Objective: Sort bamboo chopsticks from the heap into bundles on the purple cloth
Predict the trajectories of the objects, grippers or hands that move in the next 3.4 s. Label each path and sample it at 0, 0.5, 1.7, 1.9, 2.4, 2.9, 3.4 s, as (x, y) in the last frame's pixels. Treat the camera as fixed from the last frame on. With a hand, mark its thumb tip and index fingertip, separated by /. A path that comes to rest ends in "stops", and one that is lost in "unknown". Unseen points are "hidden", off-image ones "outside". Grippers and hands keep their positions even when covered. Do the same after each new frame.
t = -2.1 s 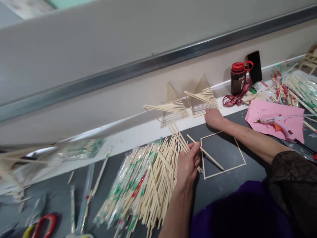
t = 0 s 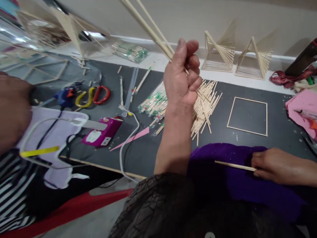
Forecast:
bundle of bamboo chopsticks: (161, 41) (192, 51) (287, 75) (260, 94) (274, 93) (249, 86) (197, 46)
pair of bamboo chopsticks: (243, 167) (245, 175) (245, 175) (245, 175) (245, 175) (245, 175) (232, 177)
left hand: (177, 33)/(196, 42) (210, 46)/(216, 63) (262, 103)/(260, 92) (253, 92)/(249, 90) (255, 106)/(259, 102) (266, 87)/(258, 102) (220, 36)/(220, 64)
right hand: (256, 171)/(259, 175) (240, 142)/(239, 144) (270, 82)/(269, 86) (255, 95)/(256, 100) (262, 97)/(263, 105) (256, 143)/(255, 137) (251, 183)/(240, 182)

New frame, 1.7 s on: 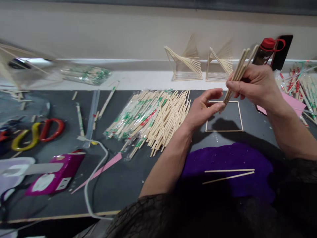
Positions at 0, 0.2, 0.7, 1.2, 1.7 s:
bundle of bamboo chopsticks: (237, 78) (225, 96) (235, 94) (210, 92) (143, 66)
pair of bamboo chopsticks: (229, 174) (229, 174) (229, 174) (229, 174) (218, 180)
left hand: (226, 104)/(224, 94) (217, 96)/(215, 94) (223, 108)/(225, 103) (223, 90)/(222, 104) (163, 54)/(175, 77)
right hand: (226, 86)/(226, 89) (221, 98)/(224, 102) (226, 99)/(229, 105) (230, 141)/(229, 136) (236, 180)/(227, 182)

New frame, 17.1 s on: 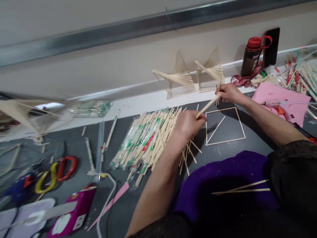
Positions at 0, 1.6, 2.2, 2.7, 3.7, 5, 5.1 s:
bundle of bamboo chopsticks: (204, 110) hidden (188, 112) (176, 111) (177, 113) (184, 111) (176, 111)
single bamboo chopstick: (218, 93) (202, 102) (201, 103) (205, 77) (199, 78) (206, 100) (206, 102)
single bamboo chopstick: (216, 130) hidden (195, 104) (182, 103) (184, 104) (190, 103) (182, 101)
right hand: (218, 94)/(217, 97) (195, 105)/(202, 107) (201, 107)/(202, 107) (203, 82)/(202, 83) (201, 83)/(199, 86) (192, 106)/(195, 105) (193, 108)/(194, 104)

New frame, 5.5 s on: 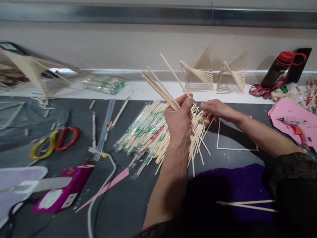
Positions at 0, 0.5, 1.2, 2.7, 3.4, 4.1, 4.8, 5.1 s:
bundle of bamboo chopsticks: (170, 100) (204, 106) (196, 104) (196, 106) (192, 102) (176, 95) (112, 93) (99, 97)
single bamboo chopstick: (179, 83) (219, 100) (226, 79) (219, 81) (222, 87) (203, 106) (160, 92) (149, 95)
left hand: (196, 95)/(191, 95) (218, 110)/(216, 110) (210, 107)/(209, 108) (210, 108)/(209, 109) (209, 104)/(208, 105) (206, 96)/(200, 97) (158, 79)/(154, 79) (141, 79)/(146, 79)
right hand: (200, 107)/(204, 112) (215, 100)/(215, 103) (224, 83)/(220, 85) (219, 83)/(218, 90) (219, 93)/(220, 101) (212, 122)/(213, 126) (210, 129)/(209, 130) (202, 126)/(197, 126)

